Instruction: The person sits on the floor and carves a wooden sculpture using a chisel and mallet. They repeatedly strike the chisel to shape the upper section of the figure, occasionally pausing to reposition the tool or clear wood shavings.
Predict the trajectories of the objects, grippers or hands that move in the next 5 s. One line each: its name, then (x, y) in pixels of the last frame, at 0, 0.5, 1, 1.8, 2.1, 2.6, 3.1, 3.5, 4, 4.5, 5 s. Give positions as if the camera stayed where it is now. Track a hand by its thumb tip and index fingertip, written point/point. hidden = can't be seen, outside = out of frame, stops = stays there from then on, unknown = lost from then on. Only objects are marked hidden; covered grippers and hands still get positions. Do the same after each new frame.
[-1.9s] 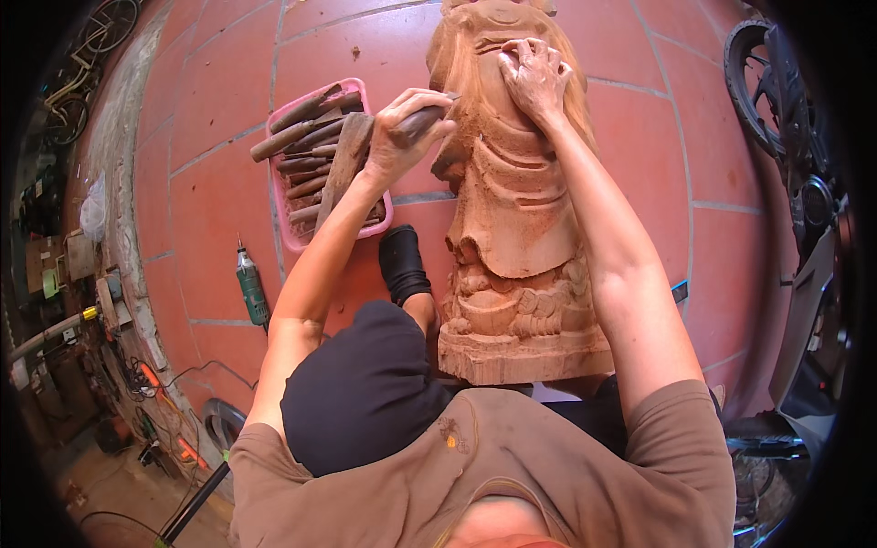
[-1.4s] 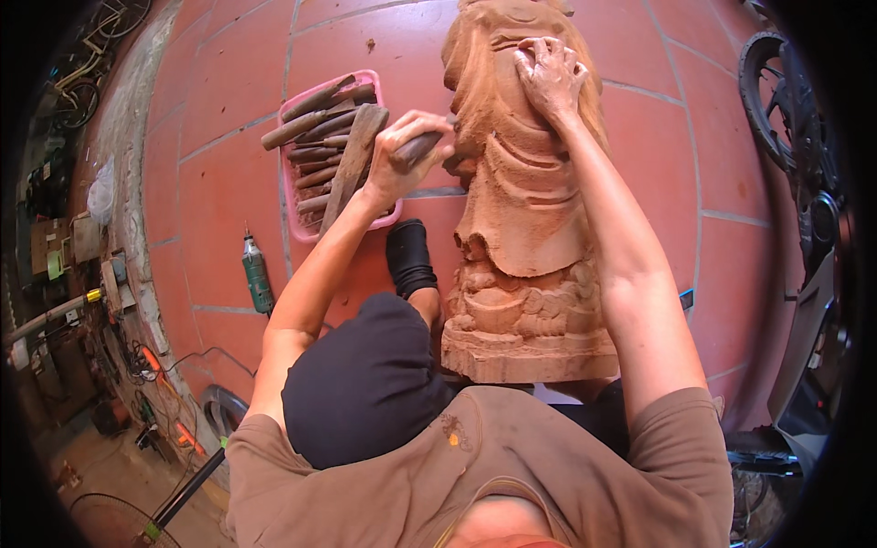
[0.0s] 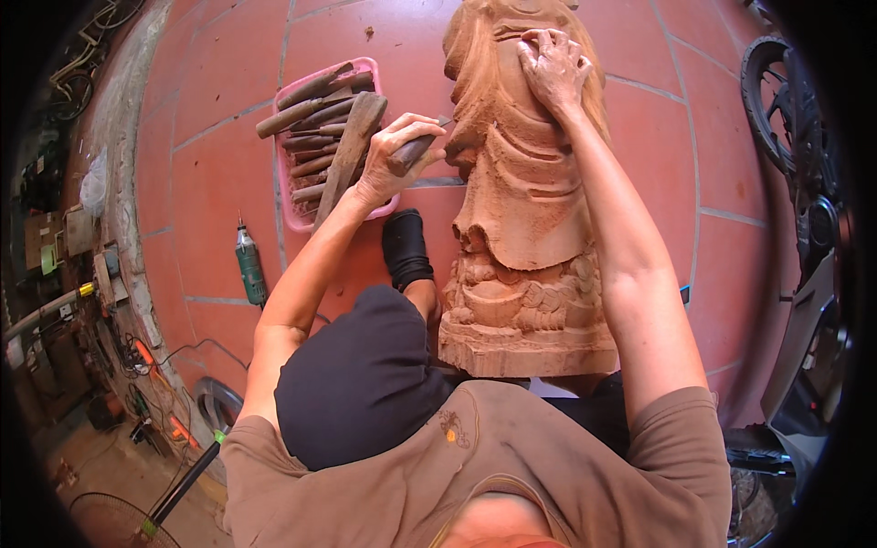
wooden-handled carving chisel: (414, 149) (415, 138) (404, 146) (438, 124) (437, 115) (446, 103) (449, 105) (429, 66) (432, 105) (422, 122) (458, 131)
left hand: (444, 149)/(446, 128) (448, 139)/(448, 118) (439, 144)/(438, 124) (465, 123)/(465, 102) (467, 121)/(466, 99) (476, 115)/(473, 92) (479, 114)/(475, 92) (469, 76)/(461, 63) (464, 100)/(462, 90) (454, 117)/(451, 107) (483, 123)/(483, 104)

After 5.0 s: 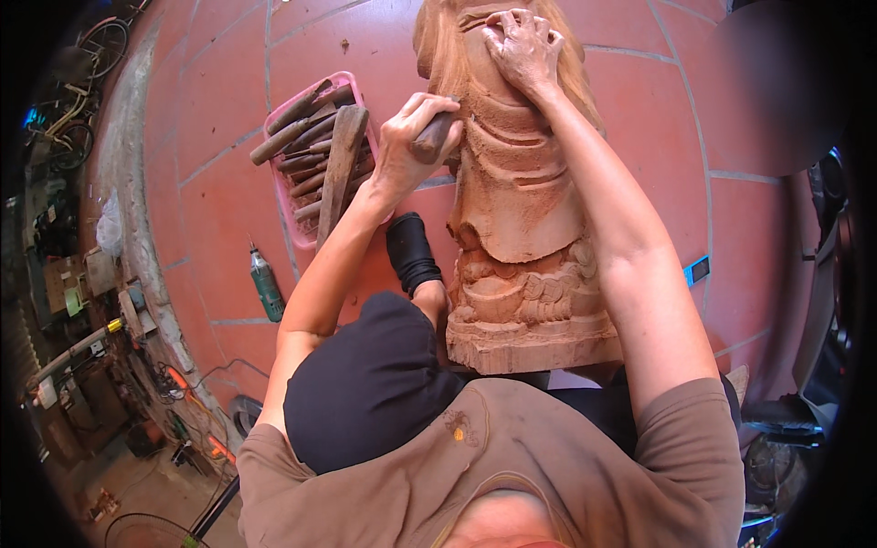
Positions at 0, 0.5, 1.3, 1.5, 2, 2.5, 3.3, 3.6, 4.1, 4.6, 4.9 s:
wooden-handled carving chisel: (434, 134) (428, 125) (433, 108) (431, 152) (439, 157) (441, 167) (451, 145) (441, 143) (429, 114) (400, 96) (396, 135)
left hand: (458, 121)/(454, 103) (455, 112)/(453, 99) (455, 106)/(454, 91) (450, 140)/(451, 123) (451, 153)/(459, 124) (456, 152)/(460, 131) (464, 135)/(470, 115) (458, 132)/(460, 115) (455, 109)/(453, 95) (432, 95)/(431, 86) (431, 126)/(429, 115)

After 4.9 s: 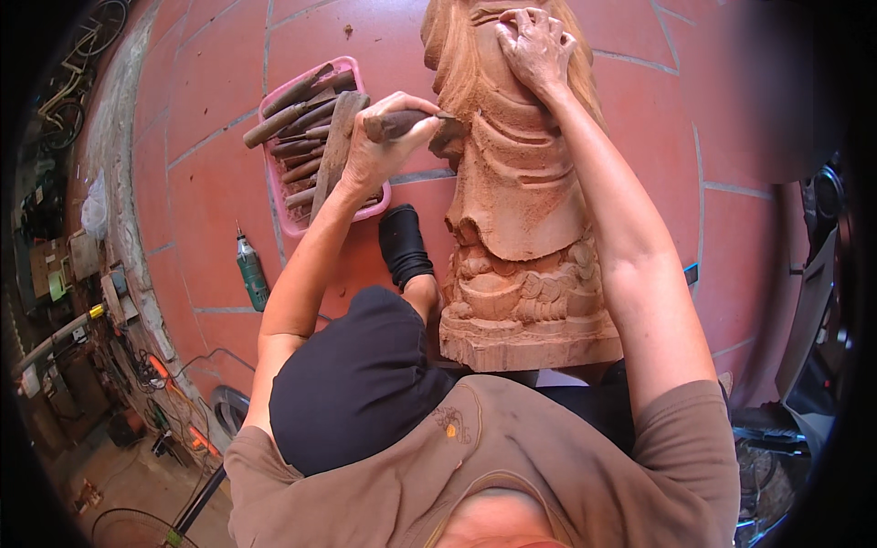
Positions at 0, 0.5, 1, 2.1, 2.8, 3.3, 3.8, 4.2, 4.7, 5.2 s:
wooden-handled carving chisel: (400, 125) (390, 109) (382, 115) (390, 113) (358, 149) (350, 163) (405, 112) (399, 143) (398, 134) (403, 142)
carved wooden statue: (518, 178) (518, 178) (517, 177) (522, 176) (519, 175) (519, 175) (539, 168) (535, 172) stops
left hand: (437, 118)/(436, 106) (432, 108)/(429, 100) (425, 110)/(424, 102) (427, 109)/(426, 101) (382, 134)/(380, 129) (373, 147)/(371, 141) (433, 105)/(429, 95) (427, 127)/(419, 116) (429, 122)/(423, 109) (428, 128)/(420, 115)
right hand: (498, 27)/(510, 18) (499, 29)/(505, 17) (499, 29)/(506, 18) (506, 29)/(511, 18) (462, 111)/(467, 70) (445, 155)/(439, 123) (519, 76)/(533, 43) stops

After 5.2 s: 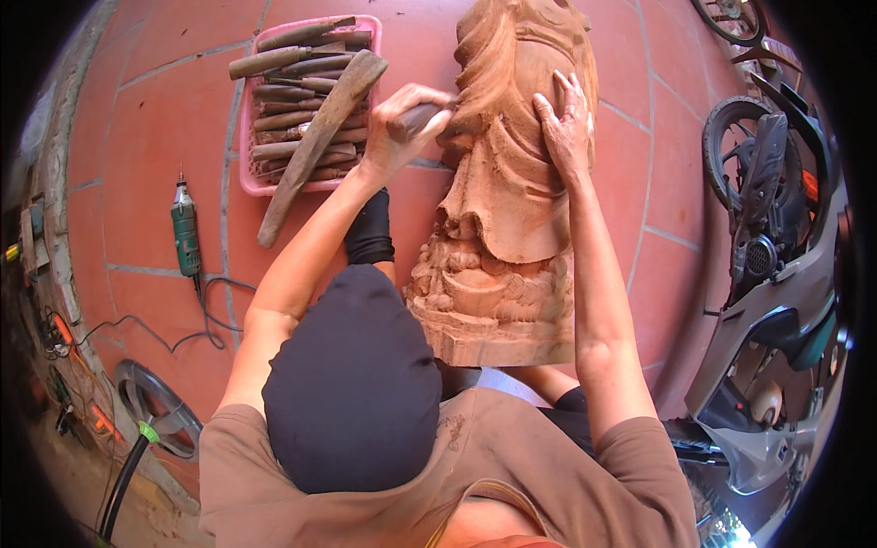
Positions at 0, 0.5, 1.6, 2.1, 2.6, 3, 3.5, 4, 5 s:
wooden-handled carving chisel: (417, 121) (411, 111) (453, 91) (442, 94) (445, 93) (405, 114) (475, 147) (476, 145) (462, 127)
left hand: (447, 115)/(446, 100) (444, 110)/(443, 96) (480, 92)/(480, 75) (471, 100)/(472, 85) (473, 100)/(470, 88) (444, 119)/(444, 107) (481, 142)/(499, 125) (490, 133)/(501, 121) (492, 132)/(487, 117)

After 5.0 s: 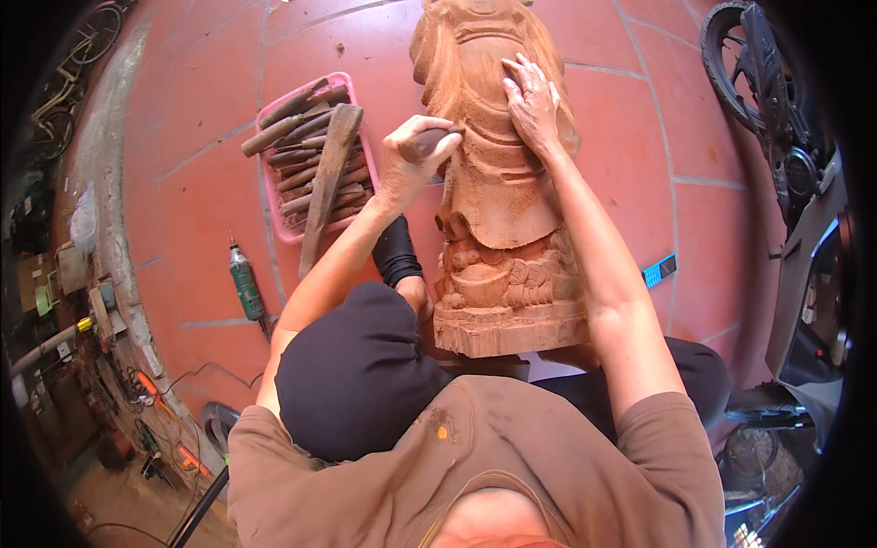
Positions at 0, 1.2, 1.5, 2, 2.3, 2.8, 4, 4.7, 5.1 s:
wooden-handled carving chisel: (428, 141) (416, 98) (424, 90) (427, 118) (427, 116) (429, 119) (412, 118) (433, 130) (435, 127)
carved wooden statue: (499, 175) (481, 176) stops
left hand: (455, 136)/(447, 125) (454, 86)/(442, 87) (457, 81)/(444, 84) (458, 108)/(453, 108) (451, 102)/(447, 99) (455, 104)/(453, 103) (445, 102)/(441, 99) (466, 120)/(463, 119) (465, 116)/(461, 114)
right hand: (504, 83)/(507, 63) (511, 97)/(508, 85) (510, 93)/(506, 81) (515, 96)/(510, 82) (512, 95)/(508, 82) (512, 94)/(509, 81) (510, 93)/(507, 82) (518, 95)/(510, 84) unknown

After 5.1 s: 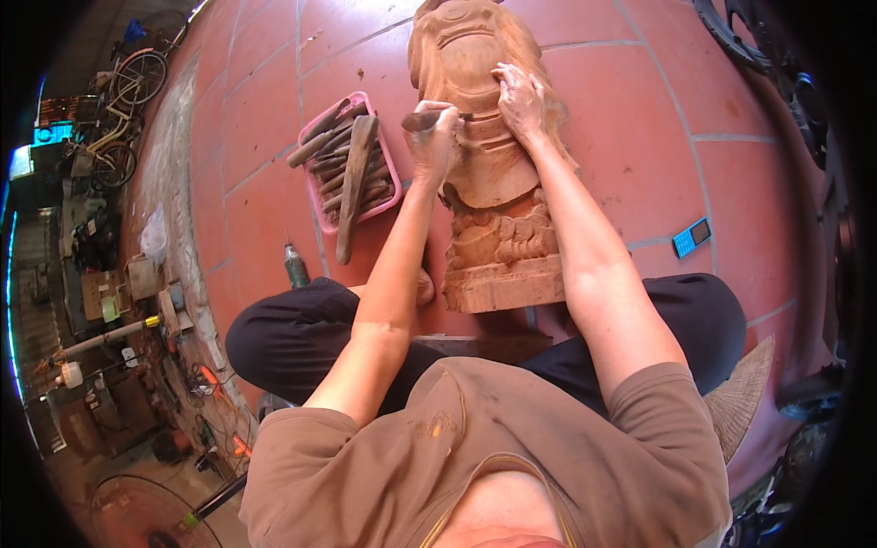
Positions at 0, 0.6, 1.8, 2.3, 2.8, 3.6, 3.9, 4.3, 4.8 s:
wooden-handled carving chisel: (426, 121) (426, 114) (437, 115) (451, 123) (454, 127) (466, 125) (471, 127) (464, 104) (465, 95)
left hand: (449, 106)/(447, 105) (448, 97)/(445, 96) (464, 102)/(459, 100) (468, 106)/(464, 105) (476, 115)/(471, 114) (483, 114)/(480, 113) (492, 112)/(486, 112) (484, 97)/(478, 96) (492, 102)/(490, 97)

